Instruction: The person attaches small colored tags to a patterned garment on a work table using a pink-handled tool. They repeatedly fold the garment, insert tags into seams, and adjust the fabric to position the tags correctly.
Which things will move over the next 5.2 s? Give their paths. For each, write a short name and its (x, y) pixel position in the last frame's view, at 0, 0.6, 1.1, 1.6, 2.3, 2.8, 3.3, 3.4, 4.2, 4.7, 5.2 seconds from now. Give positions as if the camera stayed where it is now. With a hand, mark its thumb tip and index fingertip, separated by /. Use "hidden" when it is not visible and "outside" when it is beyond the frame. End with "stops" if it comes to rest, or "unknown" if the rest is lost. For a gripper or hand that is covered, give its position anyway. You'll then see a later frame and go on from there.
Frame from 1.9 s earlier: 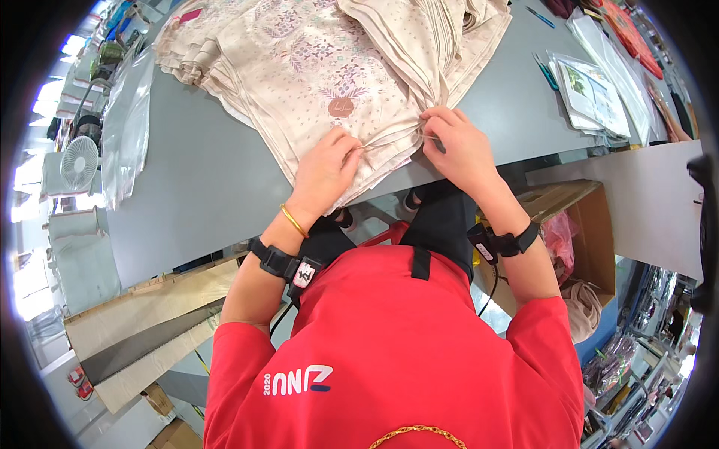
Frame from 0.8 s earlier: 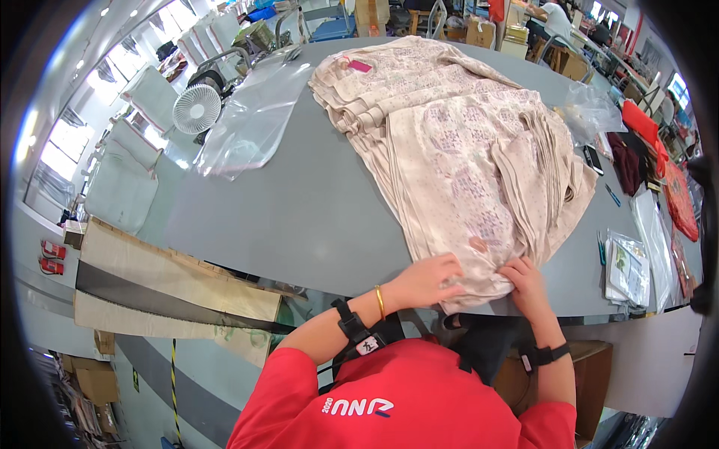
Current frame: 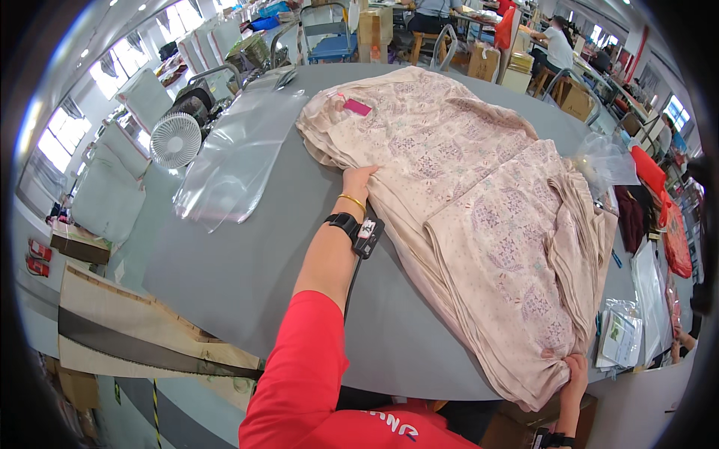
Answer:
stack of beige patterned garments: (472, 202) (426, 227) (405, 226) (403, 225) (455, 241) (414, 222) (458, 253) (464, 255) (509, 262) (474, 268) (411, 236)
left hand: (376, 162)/(370, 164) (330, 261)/(321, 246) (236, 221)/(211, 212) (159, 169)/(168, 167) (146, 180)/(147, 169) (125, 150)/(128, 137) (157, 173)/(158, 171) (176, 175)/(173, 171) (560, 292)/(557, 293) (509, 213)/(507, 207) (194, 198)/(194, 193)
right hand: (566, 367)/(568, 360) (588, 299)/(588, 284) (611, 294)/(610, 289) (541, 289)/(535, 279) (531, 298)/(526, 290) (528, 330)/(546, 317) (544, 352)/(552, 351) (567, 346)/(578, 349) (524, 333)/(536, 331) (536, 300)/(556, 288) (544, 308)/(565, 296)

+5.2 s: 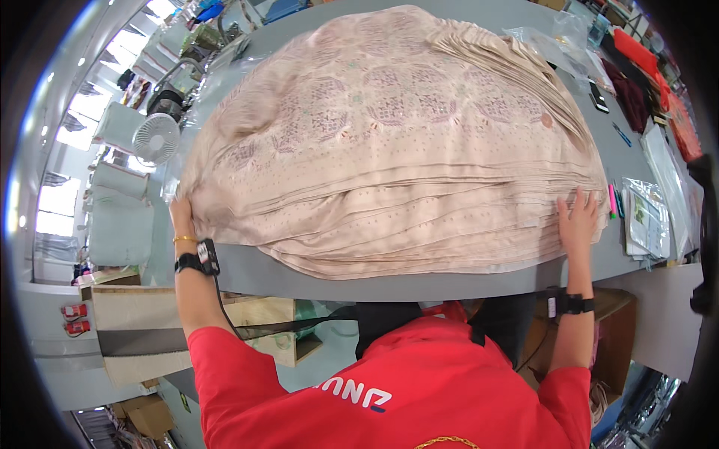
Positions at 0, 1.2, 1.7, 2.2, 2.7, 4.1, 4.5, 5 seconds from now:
stack of beige patterned garments: (388, 146) (373, 142) (397, 120) (398, 118) (412, 143) (429, 128) stops
left hand: (186, 186)/(185, 182) (398, 274)/(384, 275) (435, 263)/(432, 258) (485, 253)/(485, 245) (446, 293)/(443, 296) (377, 282)/(386, 271) (412, 294)/(424, 292) (440, 282)/(453, 279)
right hand: (557, 199)/(577, 185) (480, 77)/(476, 62) (460, 171)/(460, 139) (493, 153)/(492, 132) (516, 188)/(521, 162) (528, 353)/(521, 355) (483, 332)/(482, 334) (474, 331)/(483, 326)

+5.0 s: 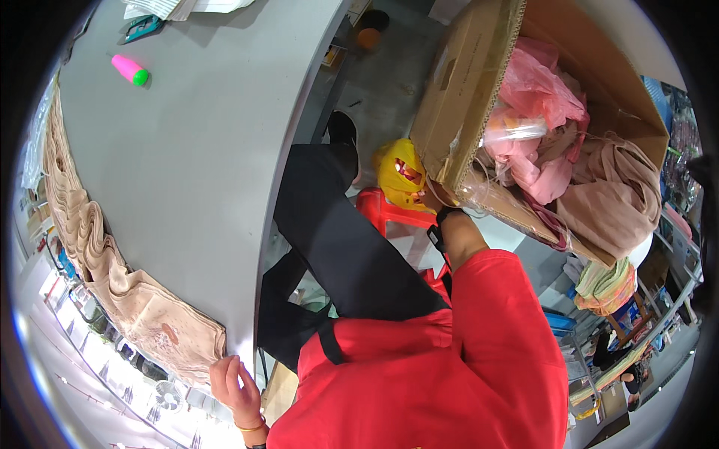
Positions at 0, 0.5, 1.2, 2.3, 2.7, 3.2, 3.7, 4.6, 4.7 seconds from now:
stack of beige patterned garments: (118, 286) (118, 286) (118, 286) (118, 286) (157, 303) (154, 308) (161, 323) (152, 326) (148, 324)
pink-handled hook tool: (129, 70) (129, 70) (129, 70) (102, 180) (210, 322) (165, 324) (233, 339) (222, 347) hidden
bunch of orange and maroon hang tags: hidden (434, 191) (142, 319) (143, 213) stops
left hand: (237, 364)/(235, 358) (241, 356)/(239, 350) (252, 364)/(244, 366) (238, 364)/(232, 366) (225, 369)/(221, 369) (170, 359)/(162, 355) (225, 327)/(225, 324) (224, 327)/(219, 327) (219, 330)/(214, 327)
right hand: (416, 185)/(420, 170) (431, 205)/(432, 203) (139, 390)/(167, 321) (128, 163)/(127, 153) (218, 308)/(216, 302) (175, 312)/(175, 288) (237, 326)/(235, 315) (236, 329)/(221, 334) (240, 326)/(221, 333)

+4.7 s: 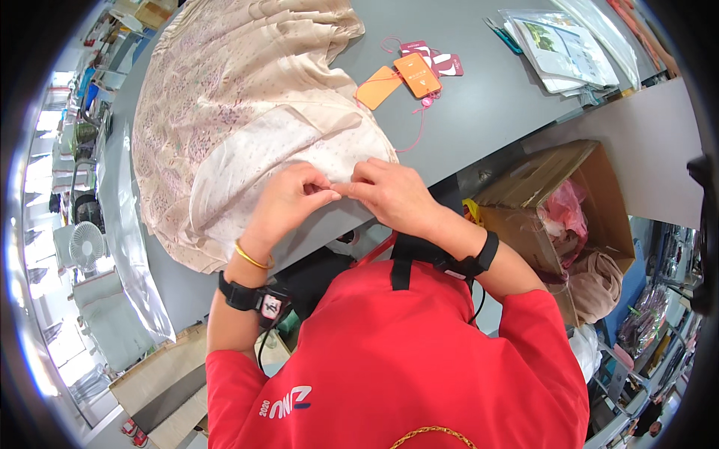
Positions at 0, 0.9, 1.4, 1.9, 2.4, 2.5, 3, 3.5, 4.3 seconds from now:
stack of beige patterned garments: (247, 123) (240, 137) stops
bunch of orange and maroon hang tags: (416, 73) (429, 63) (400, 61) stops
orange and maroon hang tag with pink string: hidden hidden hidden hidden hidden hidden hidden (377, 89) (265, 121)
left hand: (333, 186)/(327, 182) (336, 46)/(344, 53) (111, 104)/(114, 94) (98, 123)/(99, 102) (119, 118)/(119, 93) (126, 107)/(127, 81) outside (375, 63)/(357, 60) (204, 44)/(221, 39)

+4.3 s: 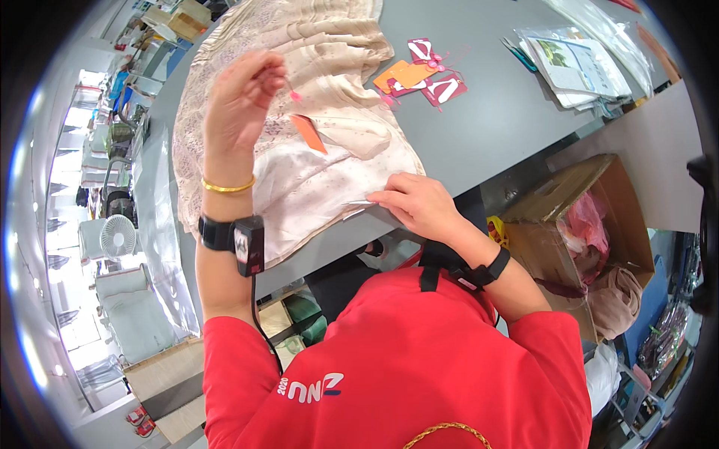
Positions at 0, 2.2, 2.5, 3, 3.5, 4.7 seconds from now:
pink-handled hook tool: hidden (395, 198) (399, 188) (406, 174) (400, 192) (378, 215)
orange and maroon hang tag with pink string: (308, 132) (318, 182) (319, 185) (318, 185) (317, 188) (323, 212)
left hand: (254, 61)/(269, 58) (350, 209)/(352, 184) (370, 208)/(373, 193) (373, 201)/(372, 198) (372, 202)/(372, 198) (352, 229)/(351, 219)
right hand: (386, 205)/(374, 200) (409, 201)/(383, 192) (454, 194)/(431, 182) (410, 185)/(404, 170) (385, 195)/(385, 192) (367, 230)/(363, 217)

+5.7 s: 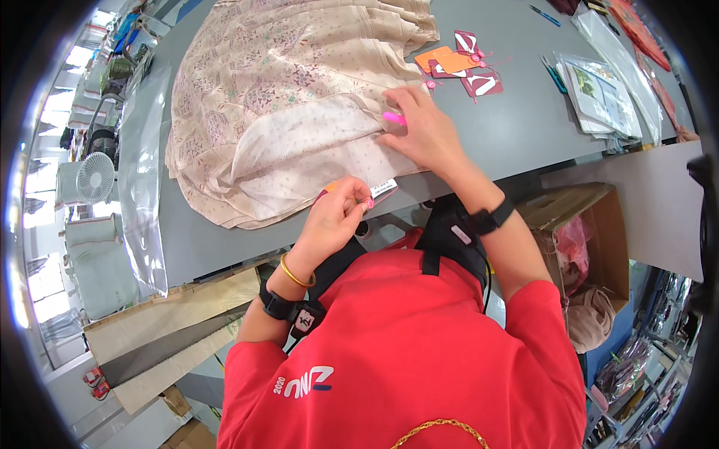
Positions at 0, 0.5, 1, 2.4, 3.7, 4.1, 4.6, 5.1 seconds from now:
stack of beige patterned garments: (298, 101) (304, 83) (287, 103) (303, 96) stops
pink-handled hook tool: (394, 118) (409, 175) (421, 173) (454, 83) (422, 75) (427, 78) (456, 78) (329, 61)
orange and maroon hang tag with pink string: (330, 189) (351, 140) (374, 90) hidden hidden hidden hidden hidden
orange and maroon hang tag with pink string: hidden hidden hidden hidden hidden (429, 62) (444, 105) (268, 121)
left hand: (364, 207)/(364, 199) (347, 169)/(366, 150) (230, 191)/(218, 175) (367, 115)/(374, 107) (385, 166)/(382, 154) (383, 166)/(381, 156) (422, 95)/(421, 86) (222, 143)/(253, 140)
right hand: (384, 135)/(389, 113) (405, 174)/(402, 165) (412, 173)/(406, 164) (437, 87)/(447, 91) (412, 87)/(425, 77) (428, 83)/(433, 77) (434, 80)/(434, 83) (304, 84)/(310, 81)

